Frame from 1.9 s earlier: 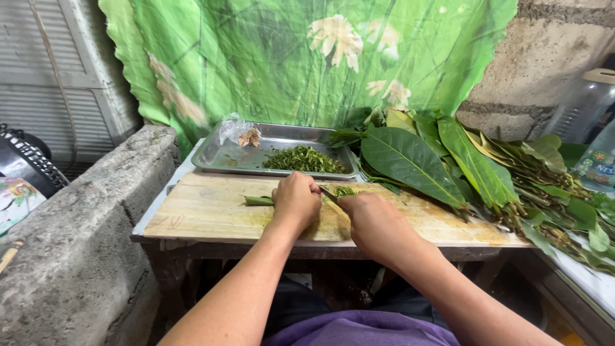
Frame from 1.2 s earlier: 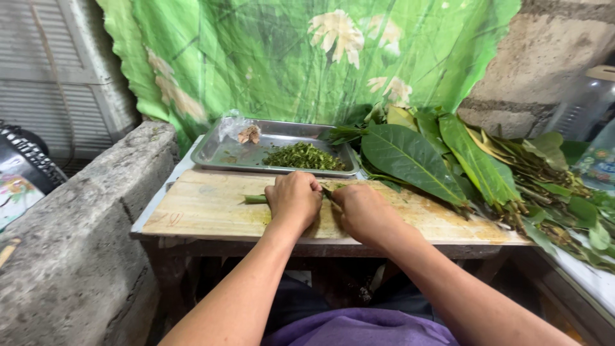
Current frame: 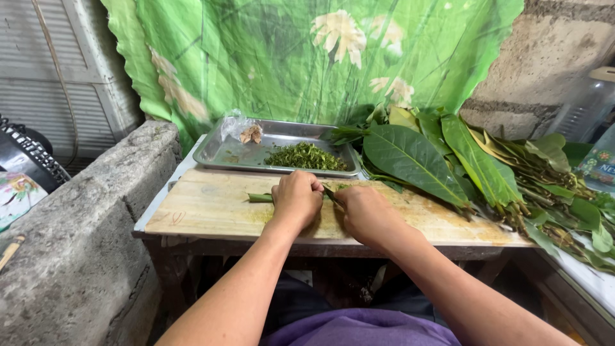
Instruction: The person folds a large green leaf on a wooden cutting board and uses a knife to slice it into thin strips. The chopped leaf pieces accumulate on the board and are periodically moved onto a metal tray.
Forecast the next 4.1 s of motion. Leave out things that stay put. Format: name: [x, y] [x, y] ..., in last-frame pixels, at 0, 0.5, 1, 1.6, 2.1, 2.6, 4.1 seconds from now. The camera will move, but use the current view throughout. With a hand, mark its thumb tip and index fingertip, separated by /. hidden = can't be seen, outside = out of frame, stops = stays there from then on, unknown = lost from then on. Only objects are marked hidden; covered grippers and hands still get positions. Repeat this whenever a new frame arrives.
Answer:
right hand: [345, 211]/[337, 202] [354, 221]/[342, 201] [338, 214]/[336, 209] [358, 211]/[343, 198] [342, 213]/[340, 209] [358, 208]/[347, 198] [354, 223]/[343, 202]

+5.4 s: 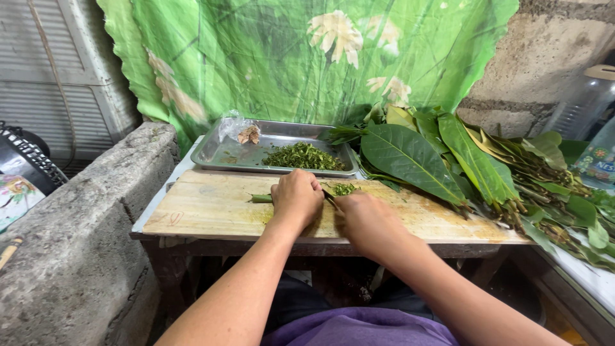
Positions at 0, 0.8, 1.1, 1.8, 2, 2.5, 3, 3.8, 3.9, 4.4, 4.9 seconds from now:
right hand: [346, 217]/[337, 207] [357, 217]/[341, 201] [340, 216]/[338, 214] [354, 218]/[342, 201] [349, 220]/[338, 204] [344, 208]/[338, 200] [359, 212]/[339, 196] [341, 205]/[333, 198] [345, 208]/[339, 200] [358, 218]/[343, 201] [339, 204]/[334, 198]

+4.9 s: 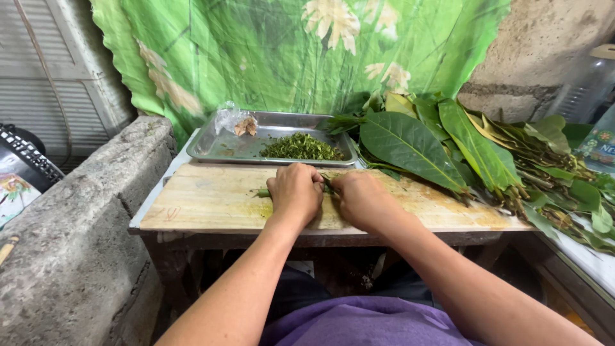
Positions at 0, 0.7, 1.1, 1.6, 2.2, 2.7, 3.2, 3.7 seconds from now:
right hand: [337, 193]/[332, 187] [351, 207]/[338, 189] [353, 193]/[346, 184] [355, 208]/[344, 192] [346, 206]/[342, 201] [353, 198]/[343, 188] [341, 206]/[341, 201] [351, 201]/[342, 189]

